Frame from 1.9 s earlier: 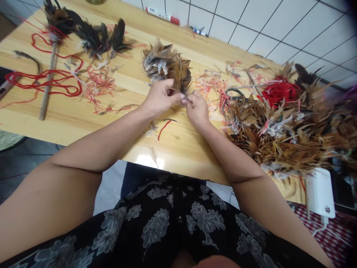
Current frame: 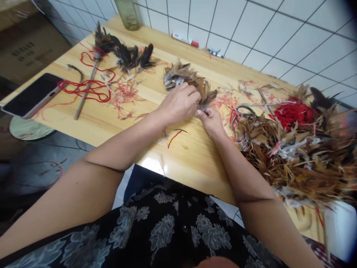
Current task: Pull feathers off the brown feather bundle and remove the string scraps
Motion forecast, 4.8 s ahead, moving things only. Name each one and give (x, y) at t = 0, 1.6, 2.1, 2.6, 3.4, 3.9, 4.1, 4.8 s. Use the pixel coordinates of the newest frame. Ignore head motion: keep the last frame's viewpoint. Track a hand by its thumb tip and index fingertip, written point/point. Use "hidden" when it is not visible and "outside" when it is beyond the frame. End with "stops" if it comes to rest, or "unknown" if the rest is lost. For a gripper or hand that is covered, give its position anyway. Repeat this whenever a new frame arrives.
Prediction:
brown feather with gray down: hidden (193, 87) (195, 96) hidden hidden hidden hidden hidden
left hand: (193, 101)/(195, 103) (193, 100)/(185, 101) (199, 112)/(194, 109) (196, 110)/(194, 106) (192, 111)/(191, 108) (193, 112)/(192, 109) (194, 112)/(191, 107) (184, 99)/(184, 97)
right hand: (194, 111)/(200, 116) (195, 103)/(198, 111) (192, 101)/(200, 113) (190, 104)/(200, 114) (188, 110)/(201, 118) (185, 108)/(199, 116) (186, 107)/(197, 116) (195, 99)/(201, 112)

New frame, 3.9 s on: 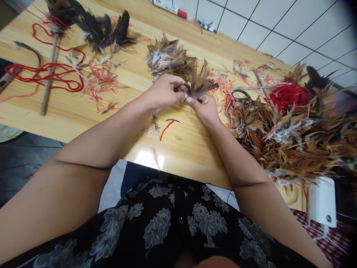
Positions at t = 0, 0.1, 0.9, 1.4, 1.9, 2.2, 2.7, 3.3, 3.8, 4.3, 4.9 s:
small bunch of brown feathers: (199, 81) (200, 82) (206, 78) (199, 82) (194, 84) (187, 76) (185, 72) (190, 77) (204, 72) (209, 71) (208, 72)
narrow dark feather: hidden hidden hidden (186, 107) (184, 108) (184, 108) (185, 107) (185, 107) (186, 100) (186, 102) (190, 89)
left hand: (185, 99)/(184, 95) (186, 99)/(183, 94) (175, 84)/(174, 82) (193, 97)/(186, 96) (194, 103)/(184, 99) (195, 90)/(182, 97) (200, 85)/(179, 93) unknown
right hand: (176, 94)/(192, 104) (177, 94)/(190, 103) (187, 84)/(194, 99) (180, 94)/(188, 105) (175, 103)/(185, 111) (178, 99)/(183, 105) (176, 96)/(186, 103) (176, 96)/(189, 103) (192, 86)/(191, 98) (199, 83)/(194, 94) (190, 80)/(195, 96)

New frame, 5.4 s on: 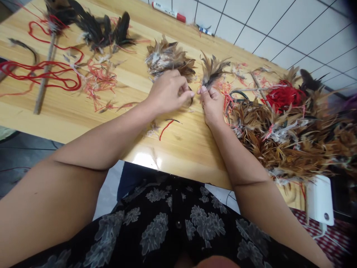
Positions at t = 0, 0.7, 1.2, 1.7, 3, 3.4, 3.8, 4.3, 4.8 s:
small bunch of brown feathers: (211, 72) (202, 74) (199, 75) (196, 77) hidden (198, 75) (198, 76) (206, 74) (209, 74)
left hand: (190, 94)/(185, 94) (191, 90)/(189, 89) (198, 94)/(188, 90) (199, 90)/(187, 89) (186, 84)/(178, 86) (193, 93)/(186, 91) (195, 93)/(187, 90) (166, 80)/(171, 79) (167, 85)/(171, 86)
right hand: (198, 80)/(196, 93) (187, 85)/(198, 102) (182, 87)/(192, 100) (182, 88)/(192, 102) unknown

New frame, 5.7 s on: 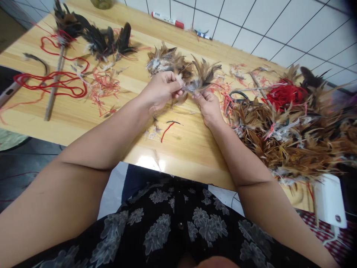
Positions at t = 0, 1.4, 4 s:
small bunch of brown feathers: (203, 75) hidden (195, 80)
small fluffy gray feather: (188, 86) (190, 101) hidden
left hand: (183, 84)/(178, 84) (183, 102)/(188, 96) (192, 97)/(184, 92)

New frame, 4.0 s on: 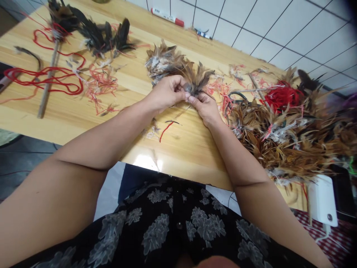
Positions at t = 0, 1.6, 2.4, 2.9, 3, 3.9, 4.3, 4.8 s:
small bunch of brown feathers: (195, 80) (202, 78) (195, 79) (193, 81) (191, 81) (183, 73) (189, 80) (185, 77)
left hand: (192, 98)/(183, 91) (189, 91)/(187, 86) (190, 93)/(184, 85) (194, 98)/(188, 99) (194, 99)/(188, 100) (192, 87)/(183, 91) (200, 95)/(187, 99) (199, 92)/(187, 96)
right hand: (181, 89)/(190, 99) (189, 85)/(191, 96) (184, 90)/(188, 102) (184, 94)/(187, 105) (186, 97)/(186, 105) (184, 88)/(188, 102) (178, 93)/(189, 105) (179, 88)/(189, 105)

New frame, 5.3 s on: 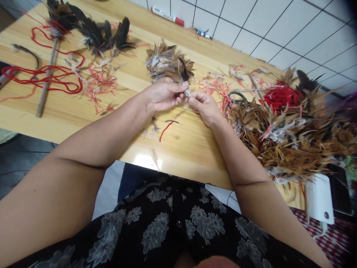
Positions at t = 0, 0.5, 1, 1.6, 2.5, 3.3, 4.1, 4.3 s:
left hand: (194, 83)/(183, 91) (191, 82)/(180, 85) (195, 86)/(185, 91) (191, 95)/(179, 92) (190, 97)/(181, 91) (186, 99)/(184, 93) (195, 97)/(187, 98) (199, 96)/(188, 97)
right hand: (182, 91)/(188, 102) (185, 90)/(189, 102) (183, 87)/(188, 103) (186, 90)/(186, 100) (178, 95)/(189, 101) (180, 91)/(187, 99) (175, 94)/(184, 105) (176, 93)/(186, 104)

